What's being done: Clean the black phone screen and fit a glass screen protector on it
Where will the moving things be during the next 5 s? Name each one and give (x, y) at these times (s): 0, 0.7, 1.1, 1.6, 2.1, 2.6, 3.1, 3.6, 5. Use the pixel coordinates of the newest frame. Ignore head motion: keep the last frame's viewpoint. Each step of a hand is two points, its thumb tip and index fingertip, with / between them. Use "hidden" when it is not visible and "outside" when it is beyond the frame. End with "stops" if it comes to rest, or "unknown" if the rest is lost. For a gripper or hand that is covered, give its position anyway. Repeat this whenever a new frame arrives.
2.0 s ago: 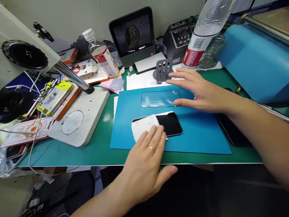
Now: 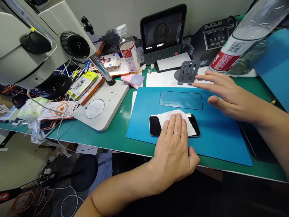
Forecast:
white cleaning wipe: (177, 124) (172, 123) (186, 126) (161, 126) (164, 126) (178, 124) (158, 121) (155, 119) (148, 131)
left hand: (193, 147)/(184, 120) (204, 153)/(181, 120) (217, 162)/(199, 125) (160, 137)/(172, 125) (178, 153)/(178, 125) (204, 155)/(187, 121) (176, 144)/(165, 117) (165, 138)/(162, 116) (152, 146)/(156, 130)
right hand: (208, 101)/(190, 86) (215, 111)/(189, 88) (213, 111)/(190, 87) (212, 100)/(190, 85) (199, 103)/(192, 80) (199, 102)/(192, 81) (191, 124)/(179, 102) (183, 137)/(168, 115) (182, 131)/(166, 111)

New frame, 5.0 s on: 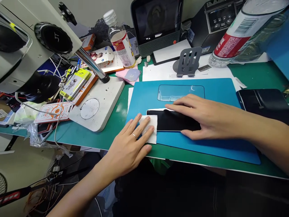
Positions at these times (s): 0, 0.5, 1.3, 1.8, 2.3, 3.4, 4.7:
white cleaning wipe: (145, 129) (169, 125) (185, 127) (154, 116) (150, 128) (156, 119) (152, 127)
left hand: (150, 145)/(154, 127) (182, 150)/(176, 121) (213, 158)/(195, 123) (175, 137)/(162, 111) (167, 149)/(160, 124) (173, 142)/(165, 114) (181, 174)/(158, 121)
right hand: (181, 127)/(164, 107) (184, 127)/(166, 102) (210, 123)/(170, 97) (215, 119)/(174, 94) (215, 118)/(172, 96) (227, 116)/(177, 93) (239, 113)/(184, 87)

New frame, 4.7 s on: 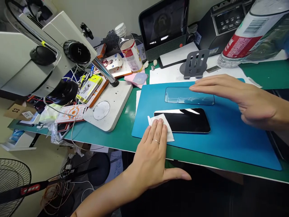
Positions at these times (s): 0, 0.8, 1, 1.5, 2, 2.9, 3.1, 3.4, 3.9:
white cleaning wipe: (160, 128) (193, 121) (167, 123) (167, 128) (196, 122) (154, 127) (153, 130) (162, 132) (196, 133)
left hand: (191, 175)/(166, 123) (239, 168)/(202, 115) (202, 166)/(177, 120) (212, 173)/(177, 125) (255, 175)/(208, 117) (172, 145)/(160, 123) (168, 146)/(161, 127) (180, 150)/(174, 129) (231, 165)/(209, 129)
right hand: (249, 113)/(192, 90) (274, 118)/(192, 90) (272, 118)/(190, 92) (269, 115)/(189, 92) (268, 110)/(186, 92) (248, 110)/(187, 93) (240, 110)/(186, 94) (248, 111)/(184, 94) (254, 111)/(187, 93)

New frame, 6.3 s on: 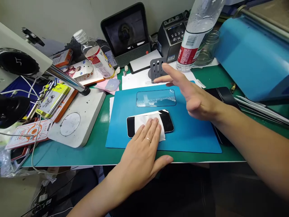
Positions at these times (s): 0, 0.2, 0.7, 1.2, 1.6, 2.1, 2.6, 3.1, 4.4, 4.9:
white cleaning wipe: (149, 127) (158, 119) (156, 114) (132, 125) (151, 127) (161, 126) (134, 126) (125, 134) (122, 104) (119, 103)
left hand: (176, 155)/(163, 123) (180, 145)/(166, 115) (179, 138)/(164, 109) (151, 146)/(139, 119) (187, 154)/(158, 121) (199, 159)/(169, 123) (159, 150)/(143, 122) (131, 149)/(131, 131) (128, 99)/(133, 94) (140, 108)/(138, 90)
right hand: (194, 107)/(161, 63) (196, 105)/(161, 63) (196, 104)/(160, 65) (193, 104)/(157, 68) (192, 104)/(156, 69) (191, 99)/(157, 68) (184, 101)/(153, 78) (158, 106)/(158, 81) (160, 97)/(159, 79) (163, 86)/(161, 79)

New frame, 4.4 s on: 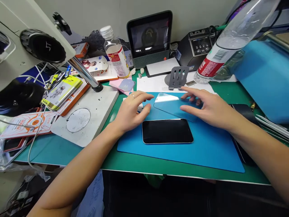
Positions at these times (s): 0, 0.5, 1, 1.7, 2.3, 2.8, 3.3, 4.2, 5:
glass screen protector: (177, 107) (180, 106) (183, 102) (189, 111) (165, 121) (169, 129) (169, 131) (167, 130) (167, 132)
left hand: (149, 104)/(154, 99) (159, 115)/(157, 95) (179, 123)/(176, 96) (226, 150)/(212, 95) (161, 134)/(162, 112) (153, 146)/(148, 112) (148, 143)/(146, 120) (149, 141)/(146, 118) (148, 140)/(146, 121)
right hand: (181, 106)/(178, 87) (187, 96)/(183, 88) (192, 93)/(189, 86) (220, 91)/(199, 86) (182, 137)/(173, 112) (184, 137)/(172, 115) (188, 143)/(172, 118) (186, 141)/(169, 120) (187, 144)/(171, 118)

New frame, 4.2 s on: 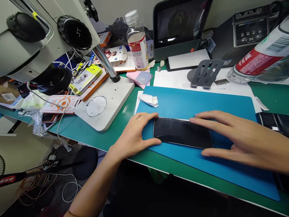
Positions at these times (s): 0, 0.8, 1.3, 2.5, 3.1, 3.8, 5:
left hand: (160, 139)/(160, 115) (159, 138)/(160, 118) (158, 137)/(159, 116) (159, 138)/(160, 116) (159, 140)/(159, 117) (159, 139)/(158, 118) (149, 107)/(153, 100)
right hand: (203, 148)/(187, 122) (204, 152)/(188, 120) (204, 150)/(188, 121) (205, 150)/(194, 123) (205, 149)/(193, 123) (205, 152)/(192, 122) (203, 147)/(189, 122)

